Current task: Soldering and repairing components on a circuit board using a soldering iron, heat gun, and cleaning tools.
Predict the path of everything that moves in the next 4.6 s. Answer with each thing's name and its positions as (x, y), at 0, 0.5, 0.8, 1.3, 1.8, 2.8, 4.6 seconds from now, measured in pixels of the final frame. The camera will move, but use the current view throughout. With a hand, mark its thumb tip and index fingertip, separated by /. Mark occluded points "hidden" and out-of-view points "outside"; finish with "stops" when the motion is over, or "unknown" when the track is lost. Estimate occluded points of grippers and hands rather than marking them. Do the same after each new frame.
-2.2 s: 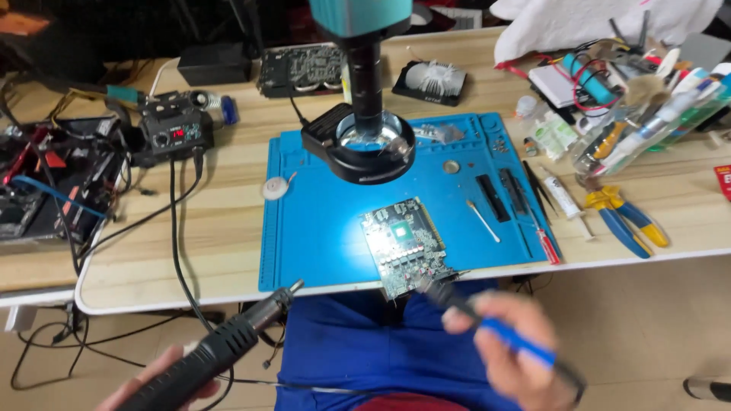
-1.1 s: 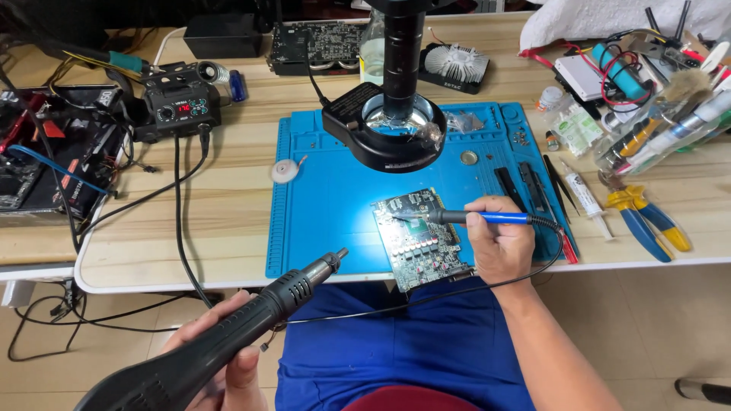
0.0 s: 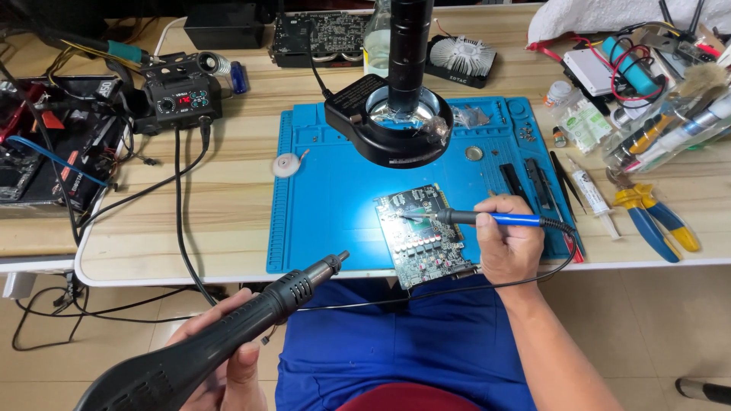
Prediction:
black hot air gun: (217, 341) (216, 341) (217, 340) (249, 340) (266, 320) (287, 299) (279, 325)
blue-handled soldering iron: (484, 218) (483, 217) (482, 219) (484, 248) (479, 252) (473, 250) (668, 407)
left hand: (248, 335)/(219, 309) (247, 334)/(225, 306) (249, 334)/(225, 308) (252, 355)/(231, 339) (320, 301)/(284, 279) (346, 284)/(319, 241) (342, 296)/(307, 266)
right hand: (484, 214)/(478, 210) (483, 213)/(478, 209) (481, 216)/(475, 210) (464, 244)/(475, 228) (457, 249)/(456, 231) (452, 244)/(456, 234) (670, 391)/(698, 398)

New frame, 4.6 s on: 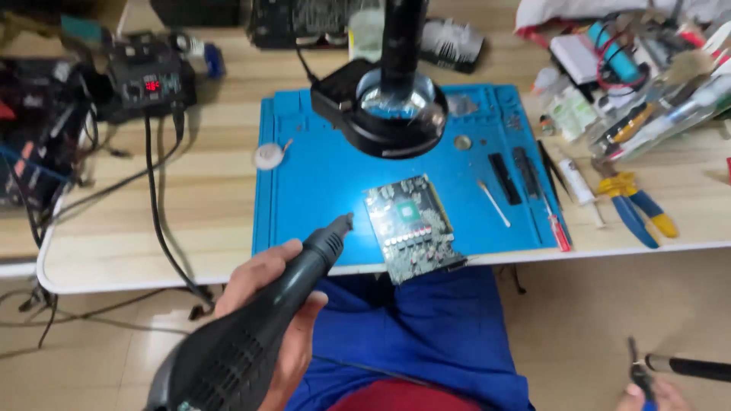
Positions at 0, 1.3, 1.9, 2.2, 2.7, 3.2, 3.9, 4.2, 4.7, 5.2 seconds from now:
black hot air gun: (258, 325) (291, 262) (290, 265) (289, 262) (288, 263) (284, 268) (277, 275) (280, 277) (280, 275) (288, 276)
blue-handled soldering iron: (645, 390) (462, 240) (459, 239) (458, 236) (457, 236) (480, 217) (481, 204) (480, 205) (478, 204) (482, 210)
left hand: (326, 294)/(288, 263) (347, 255)/(323, 214) (345, 257)/(320, 216) (345, 256)/(320, 216) (341, 256)/(319, 216) (338, 258)/(313, 220) (334, 266)/(305, 224) (340, 267)/(311, 224) stops
right hand: (647, 375)/(673, 381) (446, 236)/(443, 224) (444, 234)/(441, 222) (442, 233)/(440, 220) (440, 232)/(439, 220) (461, 211)/(456, 204) (463, 198)/(456, 200) (462, 197)/(457, 199) (458, 199)/(452, 197) (463, 205)/(455, 199)

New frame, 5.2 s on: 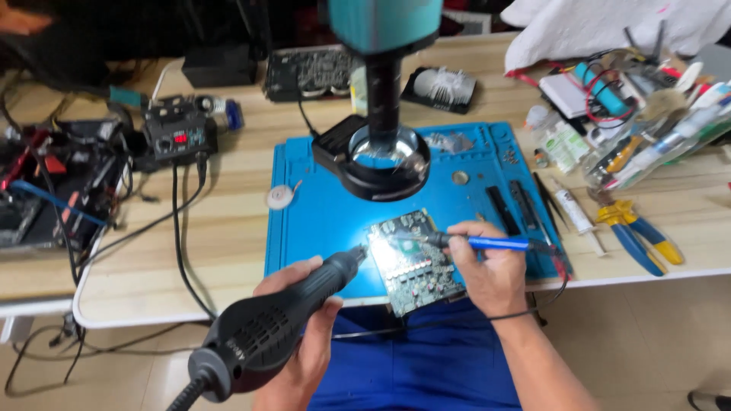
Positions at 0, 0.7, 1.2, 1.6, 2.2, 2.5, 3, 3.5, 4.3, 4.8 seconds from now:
black hot air gun: (290, 312) (300, 293) (295, 294) (297, 292) (301, 287) (306, 270) (311, 259) (308, 255) stops
blue-handled soldering iron: (473, 242) (448, 268) (447, 266) (448, 266) (445, 268) (442, 274) (445, 275) (445, 270) (450, 263) (450, 264)
left hand: (336, 301)/(311, 262) (348, 288)/(326, 255) (347, 288)/(325, 255) (349, 287)/(327, 254) (350, 282)/(328, 250) (353, 272)/(334, 240) (357, 258)/(332, 238) (354, 260)/(331, 233) stops
right hand: (454, 239)/(448, 233) (428, 262)/(427, 250) (429, 262)/(427, 251) (430, 262)/(428, 250) (430, 265)/(426, 252) (429, 268)/(422, 257) (429, 265)/(424, 259) (432, 269)/(422, 256) (436, 261)/(426, 250) (434, 263)/(425, 250)

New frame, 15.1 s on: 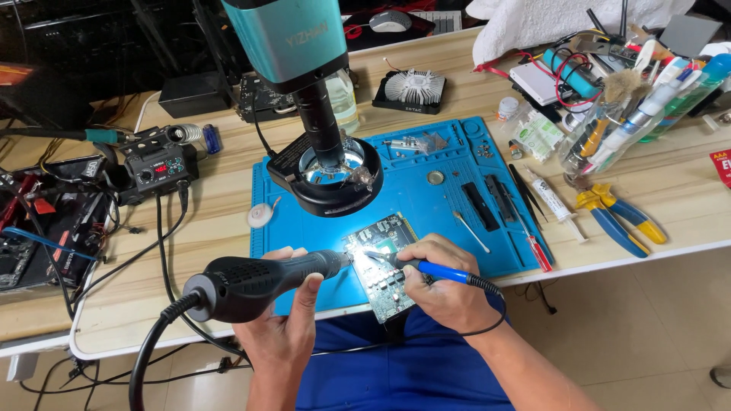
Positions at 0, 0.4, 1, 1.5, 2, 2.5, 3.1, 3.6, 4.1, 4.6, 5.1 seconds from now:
blue-handled soldering iron: (426, 267) (426, 266) (425, 267) (426, 268) (428, 269) (428, 267) (428, 269) (426, 267) (426, 271) (420, 282) (422, 280)

